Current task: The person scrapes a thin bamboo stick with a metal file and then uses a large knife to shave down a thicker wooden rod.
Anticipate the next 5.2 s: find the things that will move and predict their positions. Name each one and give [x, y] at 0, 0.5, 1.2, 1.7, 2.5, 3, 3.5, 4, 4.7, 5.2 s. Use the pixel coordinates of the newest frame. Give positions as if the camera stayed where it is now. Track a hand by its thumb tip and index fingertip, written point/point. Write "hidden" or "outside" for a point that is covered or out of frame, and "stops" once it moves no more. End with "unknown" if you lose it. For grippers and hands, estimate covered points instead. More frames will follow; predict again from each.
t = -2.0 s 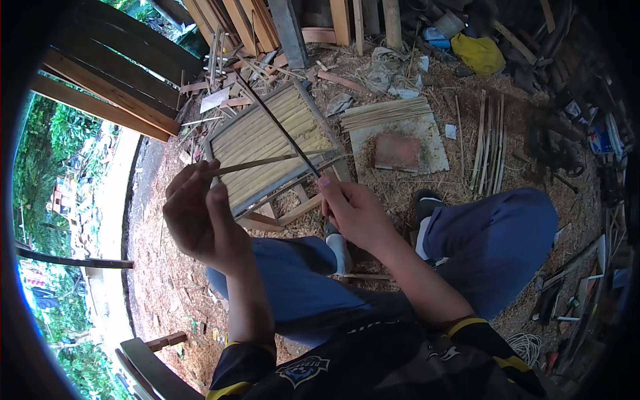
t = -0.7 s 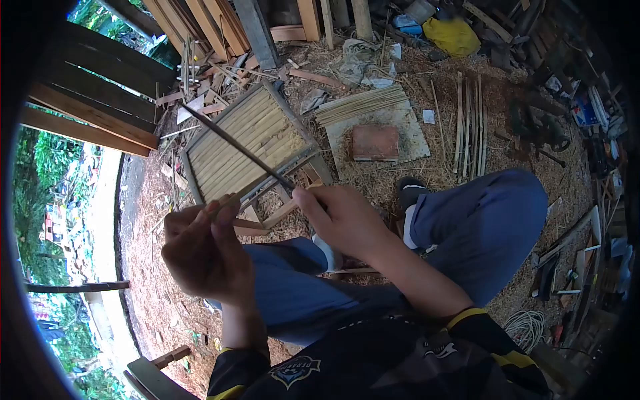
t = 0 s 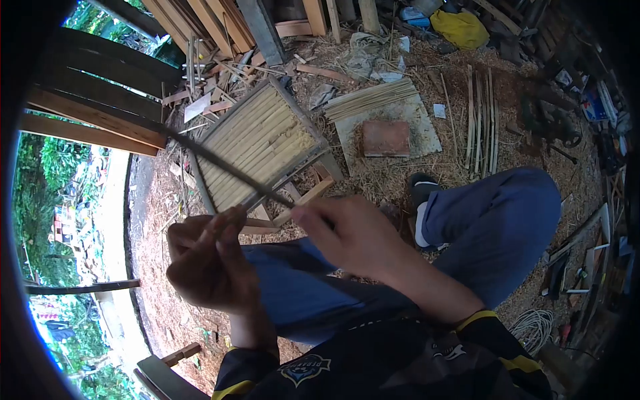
large knife with black handle: [238, 174] [223, 187] [245, 162] [246, 172] [259, 162] [237, 181] [223, 194] [217, 206] [240, 185] [242, 193]
thin bamboo stick: [268, 190] [272, 194] [255, 196] [251, 199] [250, 194] [240, 203] [264, 213] [276, 213] [275, 214] [269, 208]
left hand: [222, 225]/[216, 220] [234, 231]/[223, 226] [221, 226]/[203, 229] [218, 225]/[202, 227] [217, 222]/[202, 224] [216, 225]/[200, 228] [246, 241]/[228, 248] [252, 249]/[244, 256] [252, 247]/[239, 257] [243, 239]/[230, 250]
right hand: [297, 216]/[314, 228] [295, 231]/[307, 239] [307, 202]/[323, 220] [303, 210]/[324, 226] [308, 196]/[327, 215] [294, 218]/[313, 234] [295, 239]/[313, 248] [293, 246]/[313, 253] [300, 223]/[324, 234] [300, 226]/[318, 234]

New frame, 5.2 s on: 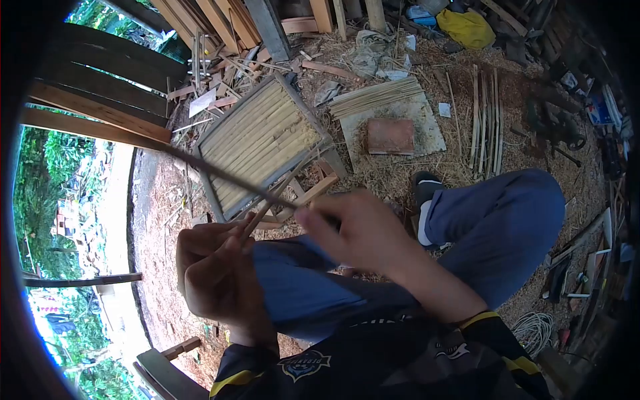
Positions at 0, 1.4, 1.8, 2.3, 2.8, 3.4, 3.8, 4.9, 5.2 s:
large knife with black handle: [245, 186] [255, 183] [280, 158] [288, 149] [300, 144] [313, 137] [316, 134] [231, 80] [216, 84]
thin bamboo stick: [272, 200] [283, 203] [278, 205] [277, 196] [268, 190] [253, 178] [223, 106] [185, 71] [182, 81]
left hand: [246, 231]/[232, 241] [262, 251]/[251, 262] [264, 252]/[250, 260] [253, 242]/[238, 251] [238, 230]/[218, 239] [208, 208]/[192, 214] [185, 79]/[178, 76] [176, 74]/[163, 56] [176, 77]/[169, 65]
right hand: [303, 220]/[320, 228] [312, 209]/[328, 220] [321, 187]/[331, 201] [327, 177]/[342, 192] [331, 169]/[347, 193] [338, 163]/[351, 184] [342, 154]/[349, 181] [254, 107]/[265, 148] [235, 107]/[251, 151]

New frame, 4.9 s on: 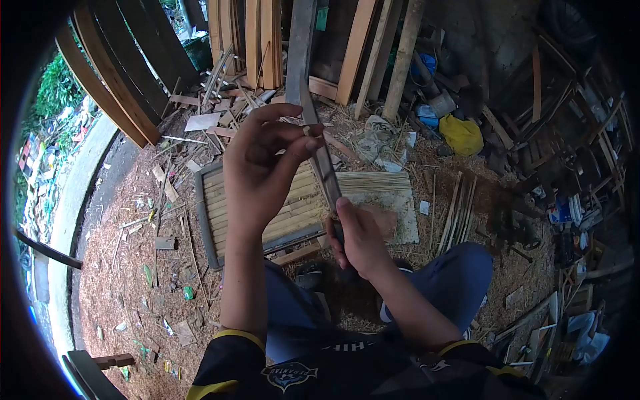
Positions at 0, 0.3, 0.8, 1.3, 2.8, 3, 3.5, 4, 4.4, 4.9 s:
large knife with black handle: [322, 160] [325, 166] [340, 187] [334, 198] [345, 196] [345, 225] [341, 213] [332, 210] [331, 210] [334, 214]
thin bamboo stick: [318, 145] [314, 156] [338, 179] [334, 186] [364, 218] [368, 229] [374, 232] [360, 227] [355, 225] [353, 225]
left hand: [306, 140]/[297, 110] [308, 145]/[305, 127] [330, 161]/[329, 143] [313, 157]/[310, 137] [348, 199]/[343, 186] [344, 221]/[335, 209] [350, 228]/[339, 217] [326, 217]/[320, 210] [320, 213]/[310, 206] [318, 209]/[308, 206]
right hand: [342, 199]/[330, 232] [346, 203]/[332, 238] [357, 224]/[345, 255] [349, 235]/[345, 258] [363, 248]/[356, 273] [369, 260]/[362, 286] [360, 249]/[353, 270] [354, 251]/[350, 268] [354, 250]/[347, 267] [349, 247]/[343, 269]

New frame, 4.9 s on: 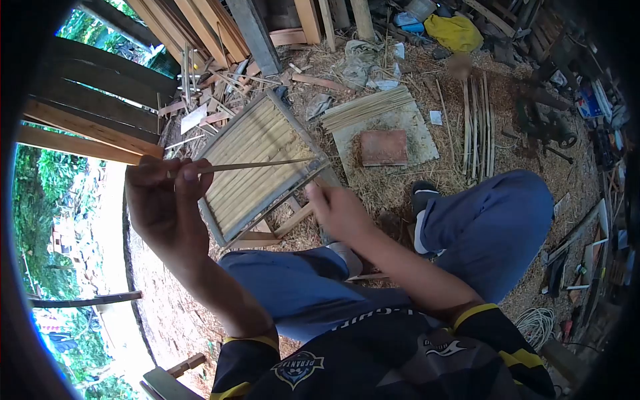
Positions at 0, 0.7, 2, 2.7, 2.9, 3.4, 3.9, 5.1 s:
large knife with black handle: [285, 155] [248, 160] [315, 151] [319, 153] [335, 142] [563, 36] hidden outside
thin bamboo stick: [243, 165] [246, 161] [246, 158] [231, 159] [178, 166] [277, 165] [421, 182] [305, 85]
left hand: [186, 166]/[170, 169] [187, 163]/[171, 165] [184, 153]/[166, 158] [177, 149]/[169, 150] [114, 182]/[107, 186] [135, 276]/[138, 271] [210, 319]/[230, 257] [302, 99]/[325, 95]
right hand: [311, 186]/[321, 212] [289, 195]/[305, 216] [335, 177]/[345, 206] [342, 180]/[358, 202] [345, 162]/[347, 191] [522, 51]/[499, 51] unknown

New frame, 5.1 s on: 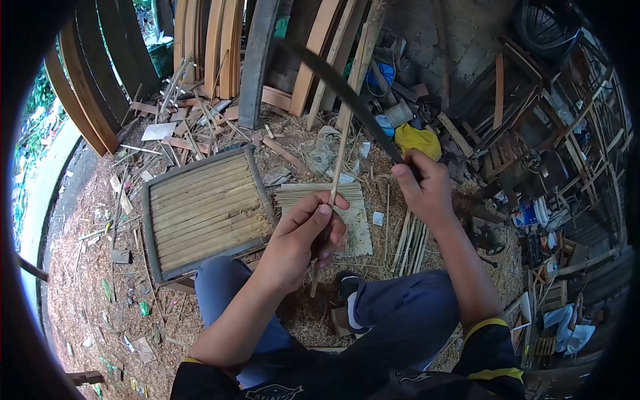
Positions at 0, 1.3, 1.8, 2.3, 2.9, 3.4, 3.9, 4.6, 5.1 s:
large knife with black handle: [360, 108] [330, 128] [316, 188] [351, 158] [411, 120] [336, 154] [323, 208] [395, 132] [307, 224]
thin bamboo stick: [333, 192] [323, 209] [323, 208] [342, 203] [326, 207] [317, 208] [330, 207] [332, 216] [328, 208]
left hand: [328, 204]/[344, 206] [318, 221]/[327, 237] [318, 232]/[325, 248] [327, 247]/[331, 261] [315, 249]/[319, 261] [310, 244]/[316, 259] [320, 251]/[321, 262] [320, 258]/[323, 270] [319, 242]/[330, 254]
right hand: [390, 166]/[402, 171] [364, 169]/[386, 171] [361, 196]/[384, 193] [388, 190]/[399, 186] [424, 156]/[425, 175] [367, 190]/[387, 194] [362, 227]/[383, 214] [409, 154]/[416, 171] [348, 240]/[374, 224]

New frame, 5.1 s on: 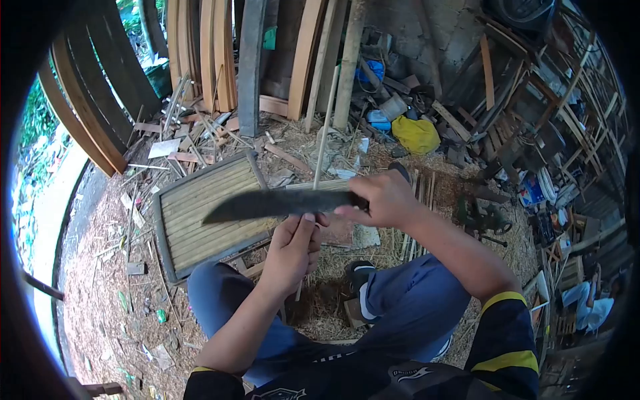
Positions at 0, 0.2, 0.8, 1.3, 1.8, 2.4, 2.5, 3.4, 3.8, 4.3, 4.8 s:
large knife with black handle: [300, 202] [327, 137] [387, 103] [404, 95] [409, 95] [400, 86] [401, 86] [311, 195] [293, 187] [298, 192] [344, 109]
thin bamboo stick: [316, 184] [317, 191] [327, 196] [361, 192] [380, 187] [362, 189] [361, 188] [326, 214] [312, 210] stops
left hand: [311, 216]/[322, 226] [313, 218]/[321, 234] [315, 235]/[321, 250] [345, 240]/[348, 254] [352, 224]/[361, 227] [361, 199]/[365, 211] [360, 198]/[364, 210] [327, 207]/[331, 223] [311, 199]/[320, 214] [310, 201]/[318, 217] [311, 207]/[320, 223]
right hand: [338, 213]/[363, 198] [355, 169]/[375, 168] [392, 132]/[403, 152] [389, 129]/[377, 133] [389, 135]/[380, 146] [396, 131]/[381, 147] [405, 129]/[387, 146] [347, 204]/[377, 184] [330, 189]/[361, 174] [338, 186]/[365, 176] [367, 140]/[381, 154]

